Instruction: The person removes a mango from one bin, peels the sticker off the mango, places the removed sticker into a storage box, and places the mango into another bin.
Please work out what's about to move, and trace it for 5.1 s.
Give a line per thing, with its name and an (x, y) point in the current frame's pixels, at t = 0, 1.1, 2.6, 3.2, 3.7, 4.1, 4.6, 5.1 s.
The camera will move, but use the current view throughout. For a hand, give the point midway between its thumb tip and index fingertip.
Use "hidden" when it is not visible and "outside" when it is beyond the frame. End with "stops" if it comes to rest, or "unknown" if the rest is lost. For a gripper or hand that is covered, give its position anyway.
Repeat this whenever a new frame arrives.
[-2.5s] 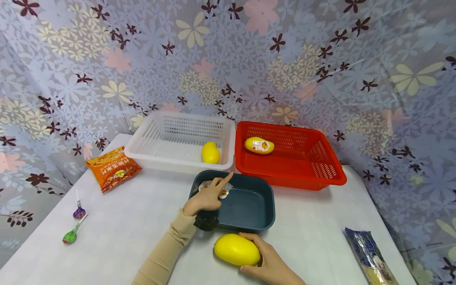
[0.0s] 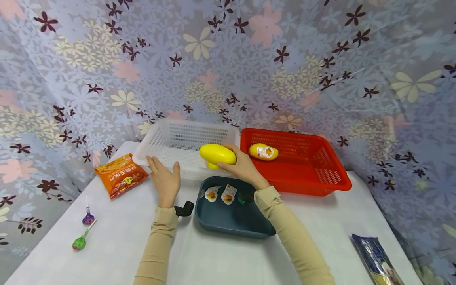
plain yellow mango: (217, 155) (208, 166) stops
right hand: (226, 155) (218, 162) (316, 176) (328, 176) (324, 175) stops

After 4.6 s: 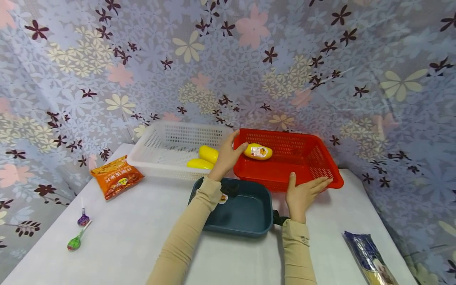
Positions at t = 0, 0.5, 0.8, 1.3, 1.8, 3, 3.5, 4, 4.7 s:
yellow mango: (258, 152) (258, 152) (258, 152) (258, 152) (263, 153) (266, 151) (267, 133) (247, 135) (228, 165)
white fruit sticker: (259, 151) (259, 151) (259, 151) (259, 151) (265, 152) (267, 148) (268, 130) (248, 132) (230, 164)
left hand: (249, 137) (261, 132) (266, 134) (270, 145) (269, 152) (271, 147) (268, 132) (249, 134) (229, 166)

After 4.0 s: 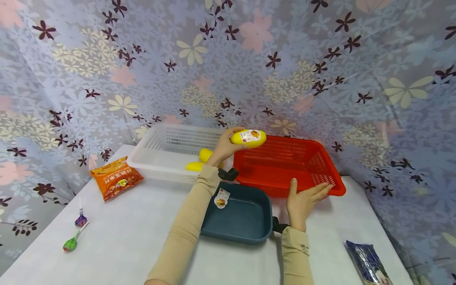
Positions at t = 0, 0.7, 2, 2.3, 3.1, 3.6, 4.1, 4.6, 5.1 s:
yellow mango: (249, 139) (228, 170) (229, 264) (225, 263) (218, 255) (215, 256) (217, 259) stops
white fruit sticker: (250, 136) (230, 168) (232, 265) (228, 266) (217, 253) (215, 256) (220, 260) (220, 262) (219, 258)
left hand: (251, 138) (230, 170) (232, 259) (228, 260) (217, 251) (214, 253) (230, 249) (231, 246) (235, 240)
right hand: (315, 179) (315, 180) (310, 180) (310, 184) (238, 229) (221, 253) (223, 254) (224, 253) (228, 253)

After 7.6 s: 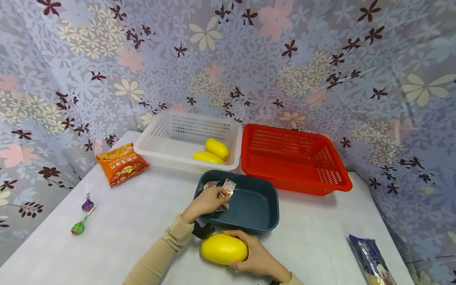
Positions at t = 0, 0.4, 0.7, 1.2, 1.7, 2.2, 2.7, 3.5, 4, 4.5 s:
yellow mango: (224, 249) (224, 249) (224, 249) (224, 249) (225, 250) (228, 250) (227, 255) (231, 189) (229, 154) (217, 150)
left hand: (235, 198) (242, 199) (245, 198) (239, 177) (186, 150) (175, 149) stops
right hand: (231, 245) (231, 245) (231, 245) (231, 245) (232, 245) (236, 244) (233, 249) (238, 187) (237, 152) (225, 147)

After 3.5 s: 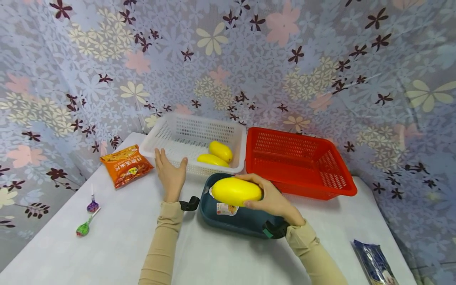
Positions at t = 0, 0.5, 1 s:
yellow mango: (237, 192) (234, 157) (222, 152)
right hand: (244, 190) (242, 154) (230, 149)

